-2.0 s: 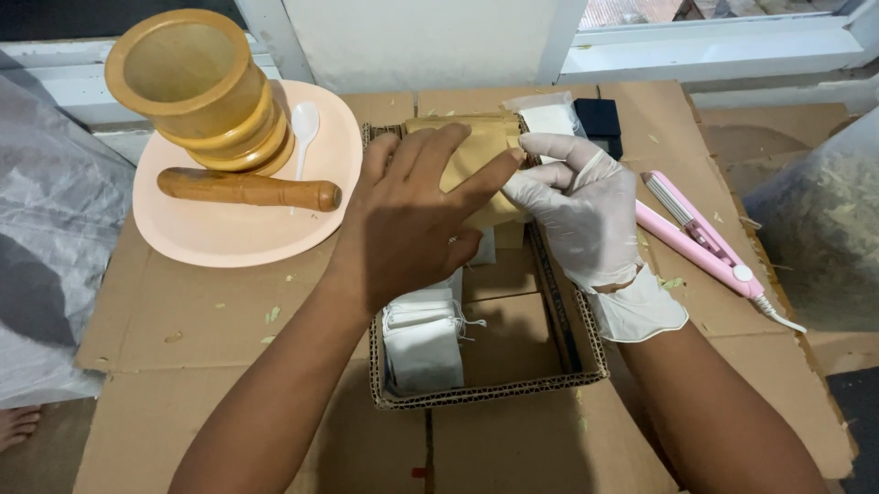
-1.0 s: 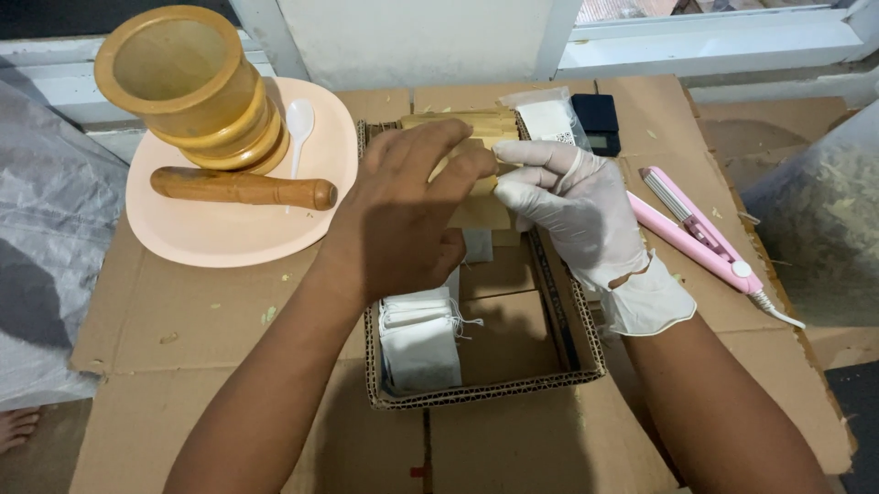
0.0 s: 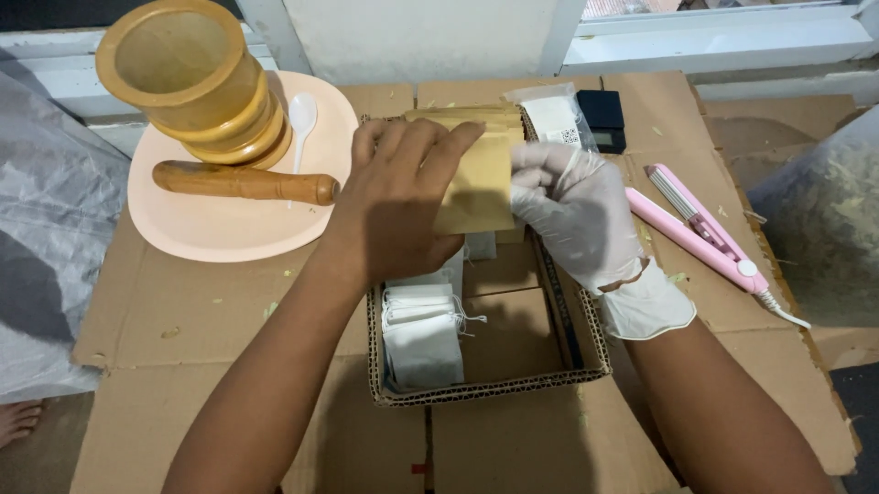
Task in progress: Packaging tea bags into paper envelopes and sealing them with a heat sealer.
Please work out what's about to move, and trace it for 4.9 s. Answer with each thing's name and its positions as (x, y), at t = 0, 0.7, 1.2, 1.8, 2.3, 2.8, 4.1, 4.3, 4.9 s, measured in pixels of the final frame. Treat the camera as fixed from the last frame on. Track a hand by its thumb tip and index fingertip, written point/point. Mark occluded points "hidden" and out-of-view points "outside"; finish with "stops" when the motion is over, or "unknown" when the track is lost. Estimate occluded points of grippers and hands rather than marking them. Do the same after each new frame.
tan paper envelope: (459, 181) (462, 183) (463, 180) (468, 172) (469, 176) (459, 175) (465, 181) (467, 183) (453, 163)
left hand: (456, 217)/(475, 130) (459, 233)/(480, 120) (466, 236)/(470, 114) (476, 230)/(452, 129) (479, 229)/(452, 115) (472, 222)/(460, 122) (474, 230)/(468, 134) (482, 224)/(466, 140) (494, 205)/(441, 116)
right hand: (503, 187)/(492, 160) (506, 182)/(506, 188) (489, 197)/(467, 183) (494, 183)/(480, 158) (498, 175)/(474, 165) (480, 194)/(461, 187) (461, 225)/(448, 214) (465, 227)/(457, 219) (516, 167)/(517, 148)

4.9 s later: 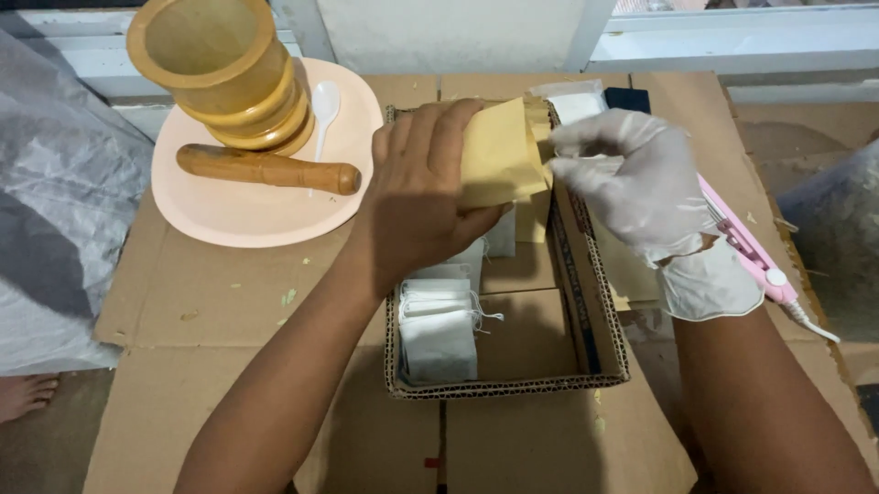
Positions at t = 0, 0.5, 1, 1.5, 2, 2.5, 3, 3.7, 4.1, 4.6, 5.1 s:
tan paper envelope: (486, 156) (475, 142) (481, 150) (482, 149) (485, 146) (483, 148) (489, 159) (496, 175) stops
white tea bag: (500, 233) (497, 224) (530, 172) (555, 137) (565, 134) (570, 131) (567, 137) (564, 134) (559, 134) (548, 133) (541, 132)
left hand: (525, 200)/(477, 108) (499, 186)/(452, 94) (490, 195)/(461, 103) (480, 192)/(462, 102) (456, 182)/(467, 98) (460, 196)/(467, 98) (482, 203)/(478, 112) (527, 237)/(475, 141) (526, 236)/(477, 136) (522, 222)/(473, 128) (522, 224)/(471, 124)
right hand: (548, 164)/(550, 143) (515, 174)/(539, 128) (537, 164)/(549, 167) (543, 157)/(548, 140) (582, 146)/(594, 140) (600, 137)/(610, 123) (593, 144)/(594, 128) (581, 141)/(603, 124) (566, 155)/(586, 132) (562, 156)/(563, 142) (557, 163)/(554, 147)

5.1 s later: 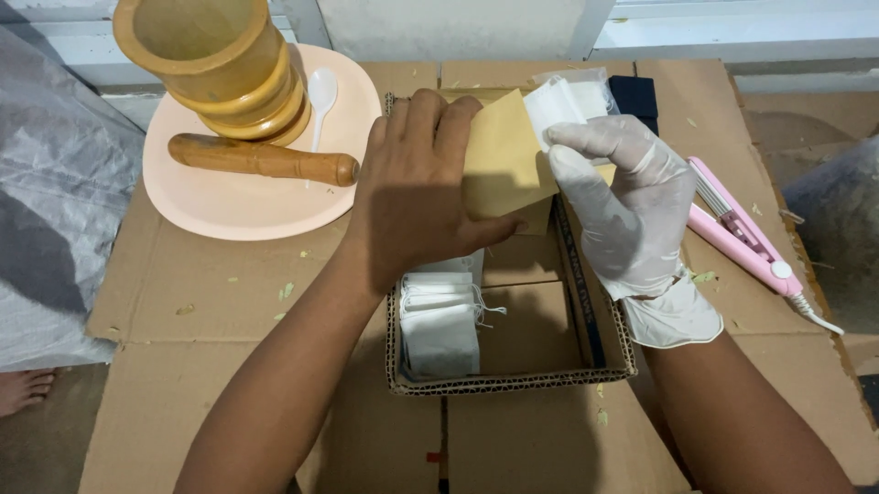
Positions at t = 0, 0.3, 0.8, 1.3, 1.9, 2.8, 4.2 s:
white tea bag: (551, 115) (548, 115) (543, 122) (546, 131) (538, 141) hidden hidden
left hand: (524, 216)/(471, 111) (525, 219)/(472, 110) (527, 221)/(474, 90) (525, 223)/(477, 104) stops
right hand: (561, 152)/(558, 134) (558, 155)/(554, 139) (556, 156)/(556, 130) (537, 175)/(559, 118) (528, 178)/(544, 136) (521, 193)/(562, 102) (523, 177)/(562, 98)

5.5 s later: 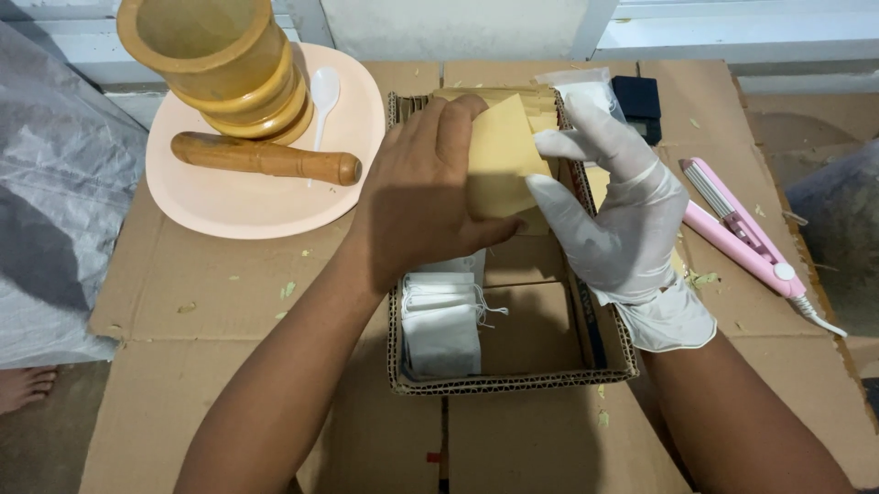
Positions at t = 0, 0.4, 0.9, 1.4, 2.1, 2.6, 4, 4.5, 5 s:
tan paper envelope: (496, 158) (497, 160) (488, 148) (496, 164) (538, 153) (509, 198) (510, 191) (509, 196) (511, 198)
left hand: (522, 223)/(483, 113) (538, 213)/(482, 110) (541, 207)/(457, 97) (482, 151)/(458, 134) (492, 156)/(483, 155) (473, 165)/(479, 142) (478, 172)/(474, 173) (475, 175)/(472, 162) (486, 177)/(467, 157)
right hand: (537, 176)/(577, 102) (519, 192)/(560, 98) (532, 170)/(555, 121) (555, 162)/(568, 132) (605, 131)/(612, 89) (532, 208)/(522, 131) (539, 176)/(545, 124) (543, 174)/(546, 137) (536, 180)/(551, 145)

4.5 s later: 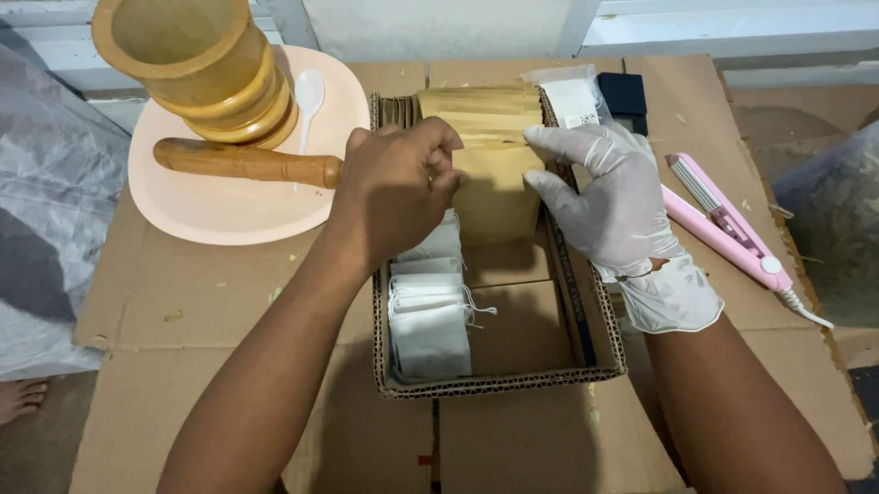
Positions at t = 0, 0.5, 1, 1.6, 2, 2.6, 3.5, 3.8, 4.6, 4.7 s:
tan paper envelope: (496, 195) (498, 197) (499, 200) (514, 208) (520, 211) (521, 214) (520, 214) (524, 214) (512, 241) (512, 241)
pink heat sealer: (722, 228) (722, 228) (722, 228) (722, 228) (722, 228) (722, 228) (722, 228) (722, 228) (726, 190) (721, 192)
left hand: (462, 175)/(458, 162) (473, 177)/(453, 157) (478, 180)/(463, 154) (502, 191)/(491, 138) (498, 201)/(501, 144) (510, 249)/(525, 150) (510, 255)/(521, 138) (510, 241)/(526, 137) (683, 203)/(672, 180) (675, 205)/(673, 187)
right hand: (530, 172)/(531, 135) (523, 179)/(536, 144) (524, 179)/(531, 151) (545, 178)/(543, 137) (535, 186)/(538, 141) (532, 183)/(542, 141) (531, 185)/(542, 138) (533, 189)/(543, 141) (705, 216)/(729, 180) (698, 220)/(728, 181)

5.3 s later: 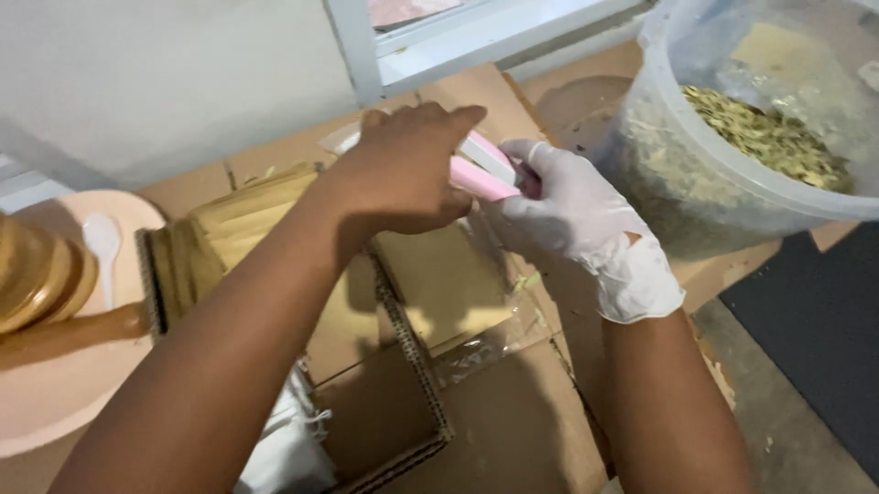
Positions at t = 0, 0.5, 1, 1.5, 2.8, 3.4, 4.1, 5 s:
tan paper envelope: (343, 316) (352, 285) (324, 294) (305, 310) (313, 304) (315, 306) (316, 307) (325, 300)
pink heat sealer: (494, 176) (376, 225) (330, 267) (310, 275) (299, 292) (294, 294) (297, 291) (276, 306)
left hand: (468, 202)/(479, 114) (292, 278)/(329, 216) (258, 278)/(257, 246) (226, 304)/(193, 263) (248, 316)/(213, 281) (253, 317)/(216, 288) (253, 318)/(224, 290) (278, 317)/(251, 328)
right hand: (493, 207)/(491, 158) (362, 251)/(348, 182) (312, 296)/(282, 225) (315, 300)/(271, 249) (296, 303)/(270, 264) (291, 301)/(268, 261) (288, 302)/(276, 263) (265, 297)/(228, 300)

